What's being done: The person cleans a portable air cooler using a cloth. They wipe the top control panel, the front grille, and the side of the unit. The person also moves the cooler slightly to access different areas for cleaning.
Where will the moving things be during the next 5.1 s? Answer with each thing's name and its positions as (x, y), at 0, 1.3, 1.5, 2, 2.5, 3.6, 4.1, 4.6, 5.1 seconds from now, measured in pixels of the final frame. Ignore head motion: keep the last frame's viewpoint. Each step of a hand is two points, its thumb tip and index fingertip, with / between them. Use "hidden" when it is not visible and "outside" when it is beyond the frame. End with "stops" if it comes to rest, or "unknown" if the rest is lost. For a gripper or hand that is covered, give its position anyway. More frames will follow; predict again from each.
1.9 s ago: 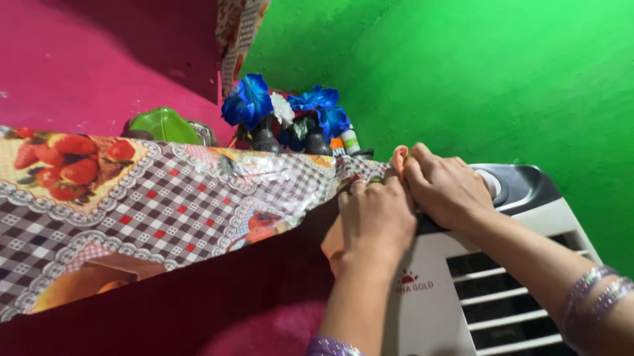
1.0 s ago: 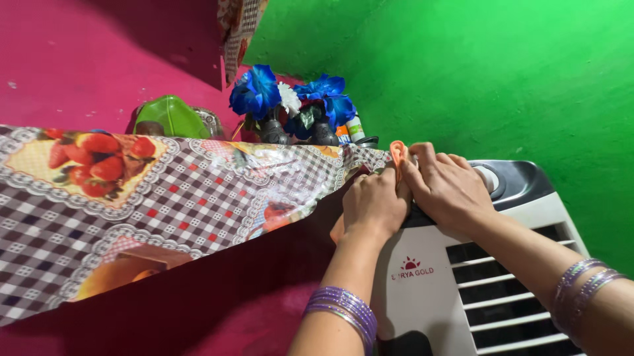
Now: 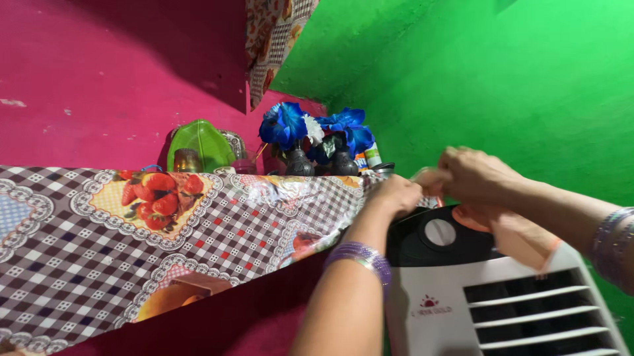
peach cloth with orange trim: (505, 227) (532, 237) (519, 218) (504, 209) (513, 237) (489, 234) (536, 212) (488, 198) (499, 227)
white and black air cooler: (495, 289) (502, 296) (487, 286) (488, 288) (489, 291) (507, 282) (496, 269) (485, 276) (494, 279)
left hand: (414, 189)/(407, 187) (425, 190)/(417, 195) (422, 188)/(414, 194) (425, 184)/(415, 195) (420, 182)/(414, 196) (418, 193)/(407, 206) (415, 194)/(401, 197) (421, 190)/(404, 197) (400, 192)/(391, 201)
right hand: (445, 178)/(444, 169) (448, 201)/(462, 212) (447, 196)/(472, 211) (436, 190)/(452, 204) (450, 210)/(454, 201) (430, 197)/(426, 199) (467, 188)/(473, 201) (432, 205)/(439, 214) (429, 205)/(427, 211)

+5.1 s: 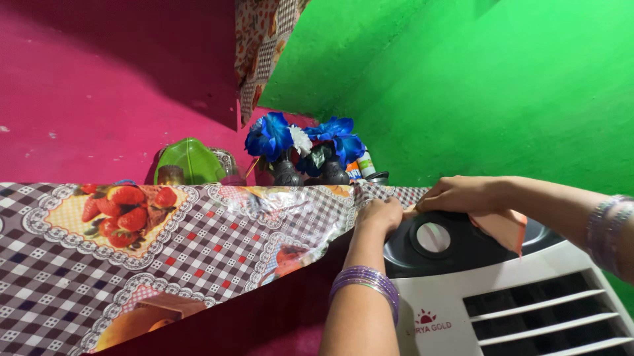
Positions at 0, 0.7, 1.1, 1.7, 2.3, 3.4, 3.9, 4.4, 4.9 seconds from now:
peach cloth with orange trim: (500, 226) (497, 189) (479, 188) (495, 210) (528, 249) (552, 244) (522, 221) (522, 252) (475, 236)
white and black air cooler: (500, 287) (489, 282) (487, 286) (510, 280) (498, 287) (490, 283) (484, 280) (478, 284) (484, 299)
left hand: (390, 196)/(382, 207) (429, 187)/(436, 207) (438, 188)/(434, 208) (425, 186)/(403, 203) (437, 196)/(424, 212) (445, 200)/(434, 210) (435, 198)/(427, 208) (431, 195)/(424, 206) (434, 176)/(418, 187)
right hand: (420, 208)/(419, 215) (434, 182)/(446, 198) (426, 186)/(426, 197) (445, 169)/(452, 186) (448, 196)/(447, 199) (531, 225)/(511, 197) (461, 174)/(469, 198) (498, 209)/(489, 188) (465, 223)/(453, 199)

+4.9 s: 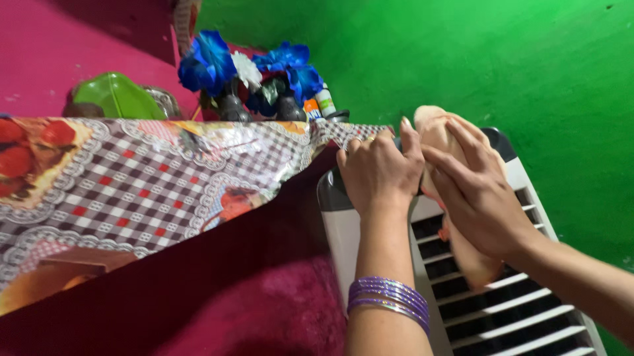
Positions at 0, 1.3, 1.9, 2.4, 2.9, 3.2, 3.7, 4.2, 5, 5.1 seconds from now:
peach cloth with orange trim: (451, 188) (444, 183) (484, 231) (447, 182) (475, 199) (403, 190) (383, 209) (467, 276) (503, 159) (494, 168)
white and black air cooler: (456, 252) (458, 267) (458, 265) (460, 258) (461, 268) (469, 262) (454, 255) (464, 261) (462, 248) (460, 248)
left hand: (409, 124)/(391, 139) (404, 126)/(387, 128) (402, 132)/(390, 146) (405, 124)/(392, 139) (398, 121)/(389, 158) (353, 129)/(359, 161) (332, 128)/(346, 147) (355, 136)/(352, 152) (366, 135)/(365, 157) (363, 135)/(362, 156)
right hand: (441, 174)/(429, 149) (415, 121)/(408, 117) (499, 189)/(474, 195) (424, 123)/(417, 108) (474, 187)/(455, 157) (393, 199)/(385, 164) (364, 144)/(349, 126) (457, 250)/(438, 248) (448, 102)/(452, 127) (452, 103)/(447, 123)

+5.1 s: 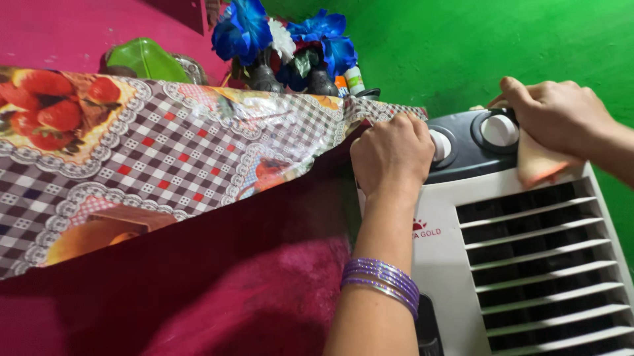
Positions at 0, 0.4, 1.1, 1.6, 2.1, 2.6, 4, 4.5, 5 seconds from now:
peach cloth with orange trim: (540, 161) (563, 120) (551, 216) (594, 109) (503, 153) (507, 151) (475, 103) (453, 120) (446, 136)
white and black air cooler: (500, 237) (503, 257) (599, 321) (572, 294) (527, 269) (533, 267) (517, 266) (509, 268) (510, 264)
left hand: (412, 114)/(404, 136) (424, 115)/(413, 125) (448, 142)/(453, 160) (472, 115)/(436, 108) (452, 101)/(423, 96) (428, 104)/(422, 94) (405, 119)/(391, 99) (402, 126)/(383, 107) (403, 124)/(386, 105)
right hand: (507, 89)/(493, 110) (515, 192)/(540, 140) (578, 275)/(527, 243) (577, 74)/(568, 59) (470, 85)/(466, 83) (475, 77)/(469, 79) (466, 101)/(458, 91) (370, 108)/(411, 131) (340, 111)/(362, 123)

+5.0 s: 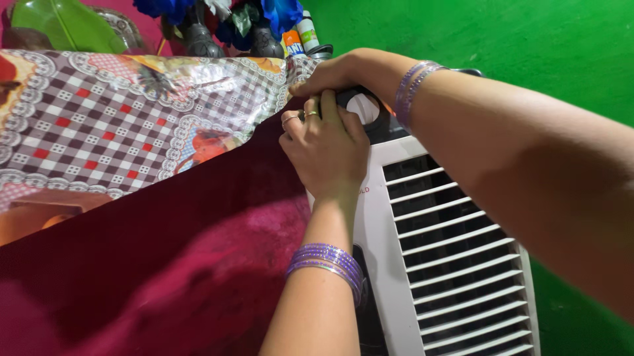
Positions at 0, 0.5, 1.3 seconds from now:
peach cloth with orange trim: (394, 114) (409, 99) (412, 64)
white and black air cooler: (436, 232) (430, 223) (434, 215)
right hand: (291, 94)/(316, 104) (341, 42)/(357, 77) (439, 91)/(378, 79)

